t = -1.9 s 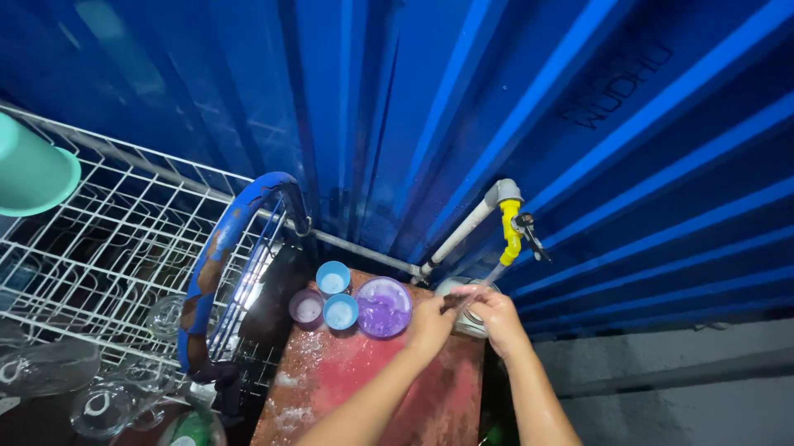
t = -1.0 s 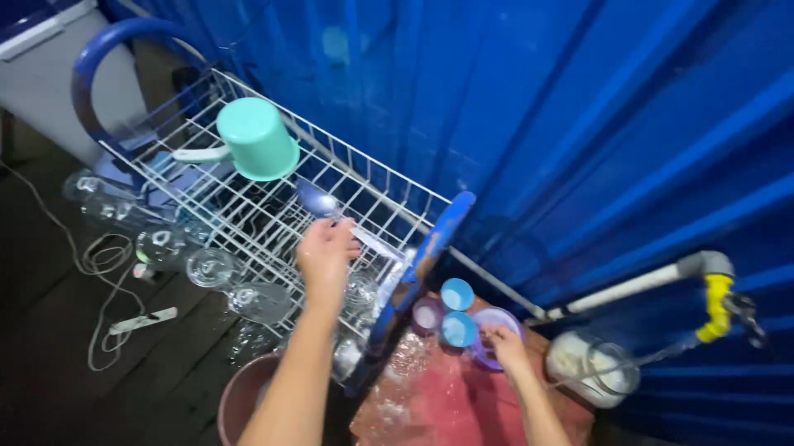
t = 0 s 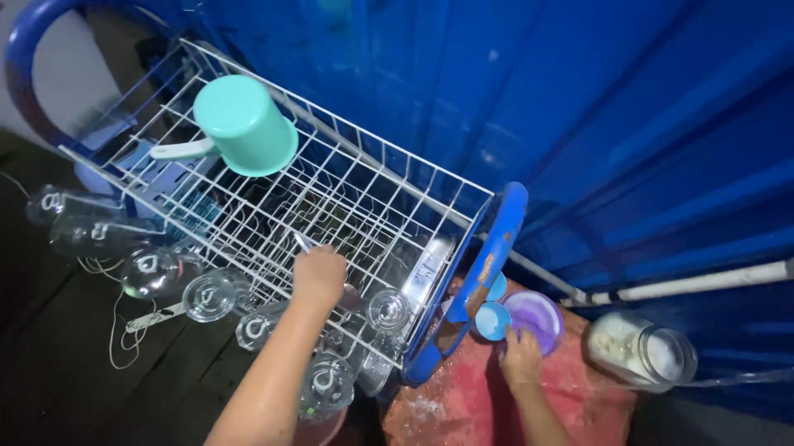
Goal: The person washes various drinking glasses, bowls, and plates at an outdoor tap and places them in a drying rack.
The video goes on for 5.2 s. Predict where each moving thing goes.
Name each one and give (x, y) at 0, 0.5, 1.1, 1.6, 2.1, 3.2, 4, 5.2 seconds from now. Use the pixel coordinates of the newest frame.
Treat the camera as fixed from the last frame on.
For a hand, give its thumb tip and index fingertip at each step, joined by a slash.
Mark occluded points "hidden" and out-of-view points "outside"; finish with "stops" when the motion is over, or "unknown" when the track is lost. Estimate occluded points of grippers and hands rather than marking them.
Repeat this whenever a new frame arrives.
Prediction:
metal spoon: (323, 264) (385, 407) stops
light blue plastic cup: (491, 321) (505, 322) (603, 398) (629, 384) (599, 385) (594, 397) (603, 373) (642, 371)
left hand: (333, 275)/(332, 274) (423, 275)/(434, 253) (547, 343)/(544, 327) (540, 324)/(555, 337) (544, 322)/(553, 328) (531, 342)/(555, 349) (529, 320)/(557, 333) (605, 373)/(608, 333)
right hand: (498, 344)/(504, 324) (496, 340)/(498, 340) (583, 359)/(574, 352) (571, 393)/(562, 381) (536, 374)/(533, 364) (567, 346)/(561, 346) (559, 387)/(562, 376) (597, 324)/(579, 319)

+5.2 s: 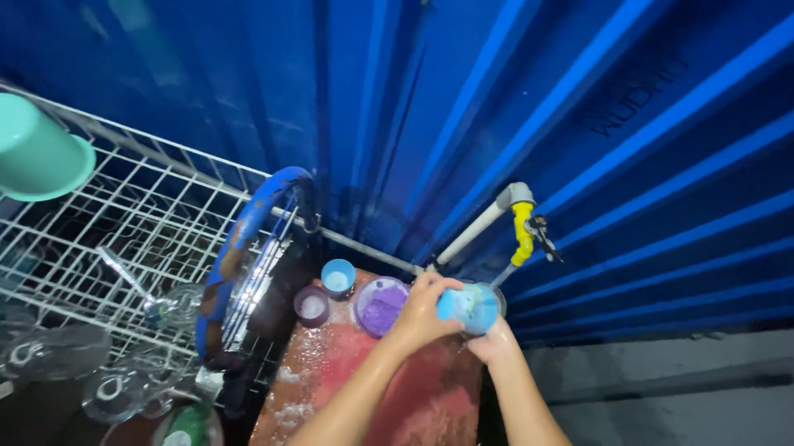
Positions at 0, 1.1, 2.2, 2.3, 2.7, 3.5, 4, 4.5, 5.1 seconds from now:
light blue plastic cup: (468, 308) (275, 247) (237, 209) stops
light blue plastic cup: (337, 278) (337, 278) (424, 272) (429, 282) (467, 301) (444, 304) (437, 323) (424, 303) (426, 291)
left hand: (458, 325)/(458, 288) (300, 269)/(268, 217) (328, 297)/(336, 280) (358, 311)/(365, 299) (430, 306)/(433, 301) (427, 284)/(440, 292) (427, 283)/(440, 294) (394, 284)/(418, 292) (398, 285)/(424, 290)
right hand: (473, 295)/(460, 293) (463, 317)/(454, 313) (426, 301)/(428, 301) (430, 308)/(435, 310) (461, 338)/(465, 333) (427, 317)/(423, 304) (413, 332)/(414, 311) (423, 323)/(425, 315) (426, 307)/(430, 303)

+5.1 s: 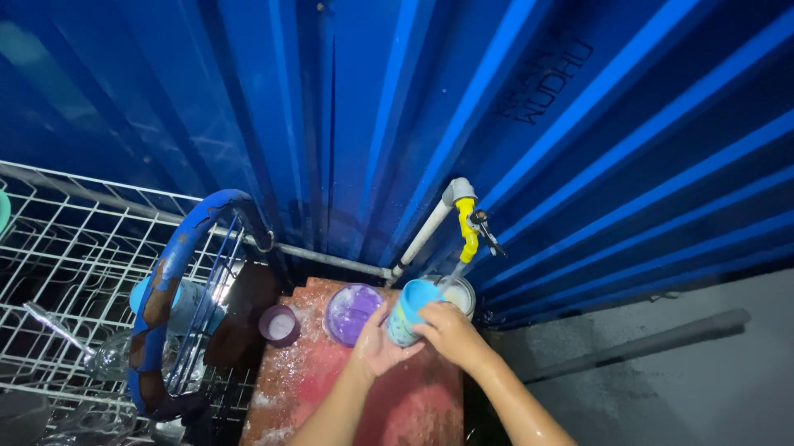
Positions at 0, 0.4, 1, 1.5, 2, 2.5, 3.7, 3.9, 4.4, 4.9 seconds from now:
light blue plastic cup: (413, 311) (424, 312) (415, 300) (433, 298) (383, 266) (275, 215) (253, 190) stops
round purple lid: (355, 315) (355, 315) (355, 315) (355, 315) (355, 315) (355, 315) (416, 277) (420, 259) (426, 254) (430, 256)
left hand: (385, 304)/(413, 305) (401, 286)/(414, 290) (387, 284)/(413, 296) (436, 299)/(410, 270) (383, 294)/(359, 247) (282, 232)/(246, 193) (384, 248)/(384, 232) (404, 266)/(402, 254) (385, 269)/(389, 275) (382, 260)/(405, 264)
right hand: (416, 325)/(419, 320) (401, 344)/(397, 322) (412, 329)/(416, 321) (439, 288)/(427, 285) (419, 262)/(393, 257) (362, 258)/(355, 246) (421, 311)/(417, 308) (430, 307)/(428, 308) (455, 281)/(448, 274) (471, 285)/(476, 274)

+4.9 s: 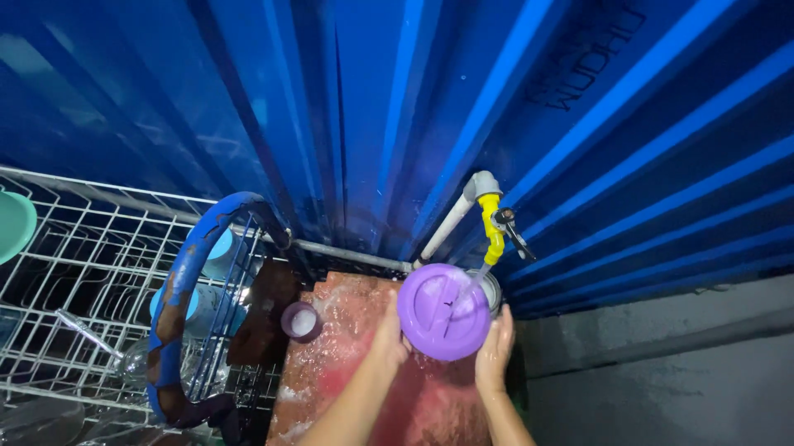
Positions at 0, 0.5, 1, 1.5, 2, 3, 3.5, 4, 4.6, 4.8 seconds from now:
round purple lid: (443, 311) (427, 319) (427, 308) (438, 295) (458, 309) (196, 205) (247, 222) (113, 215) stops
magenta plastic cup: (300, 321) (300, 321) (300, 321) (300, 321) (300, 321) (300, 321) (203, 255) (260, 285) (155, 220) hidden
left hand: (393, 291)/(418, 294) (386, 292)/(405, 294) (377, 289)/(406, 286) (411, 295)/(404, 279) (438, 325)/(435, 297) (199, 231)/(174, 233) (236, 238)/(213, 244) (258, 247)/(241, 221) (402, 302)/(421, 320) (400, 295)/(422, 307)
right hand: (495, 321)/(500, 306) (444, 310)/(450, 283) (453, 300)/(461, 283) (460, 301)/(483, 272) (467, 330)/(470, 301) (424, 327)/(419, 321) (377, 342)/(378, 339) (421, 351)/(419, 345) (425, 351)/(420, 343) (421, 345)/(422, 326)

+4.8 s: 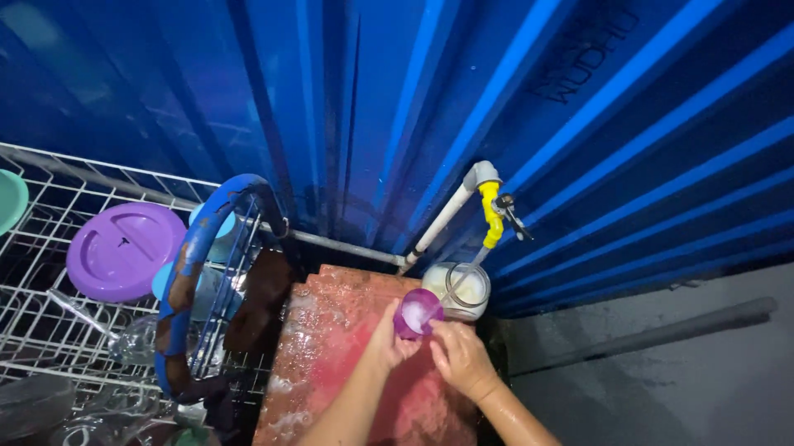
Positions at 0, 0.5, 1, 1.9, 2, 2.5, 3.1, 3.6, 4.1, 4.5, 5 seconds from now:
magenta plastic cup: (418, 313) (412, 337) (414, 329) (420, 332) (426, 326) (439, 306) (437, 311) (419, 310) (460, 296) (486, 319) (442, 392)
black tap handle: (514, 218) (514, 218) (514, 218) (514, 218) (514, 218) (514, 218) (514, 218) (514, 218) (514, 218) (576, 318) (561, 299)
left hand: (396, 298)/(418, 306) (398, 303)/(416, 311) (401, 296)/(419, 305) (411, 304)/(426, 305) (410, 302)/(426, 302) (413, 293)/(436, 293) (413, 290)/(437, 299) (399, 284)/(419, 288) (460, 314)/(450, 275) (488, 320)/(477, 272) (461, 364)/(432, 301)
right hand: (432, 345)/(430, 327) (404, 358)/(407, 351) (414, 355)/(410, 341) (432, 300)/(423, 306) (436, 292)/(422, 302) (466, 285)/(456, 290) (451, 335)/(447, 327) (408, 330)/(414, 316) (470, 279)/(458, 271) (581, 241)/(584, 222) (591, 208)/(585, 201)

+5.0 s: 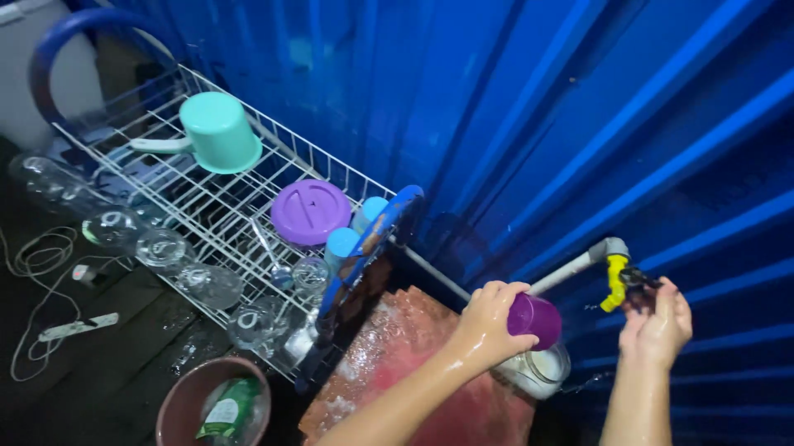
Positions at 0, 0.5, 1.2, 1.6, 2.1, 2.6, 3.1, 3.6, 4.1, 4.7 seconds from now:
magenta plastic cup: (532, 322) (320, 207) (347, 258) (316, 234) hidden hidden hidden hidden hidden hidden
black tap handle: (643, 284) (619, 256) (619, 256) (619, 256) hidden hidden hidden hidden hidden hidden
left hand: (531, 344)/(525, 286) (335, 238)/(303, 181) (357, 279)/(368, 233) (418, 323)/(435, 297) outside outside outside outside outside outside
right hand: (668, 287)/(663, 282) (463, 319)/(461, 311) (450, 344)/(449, 337) (451, 393)/(450, 385) outside outside outside outside outside outside

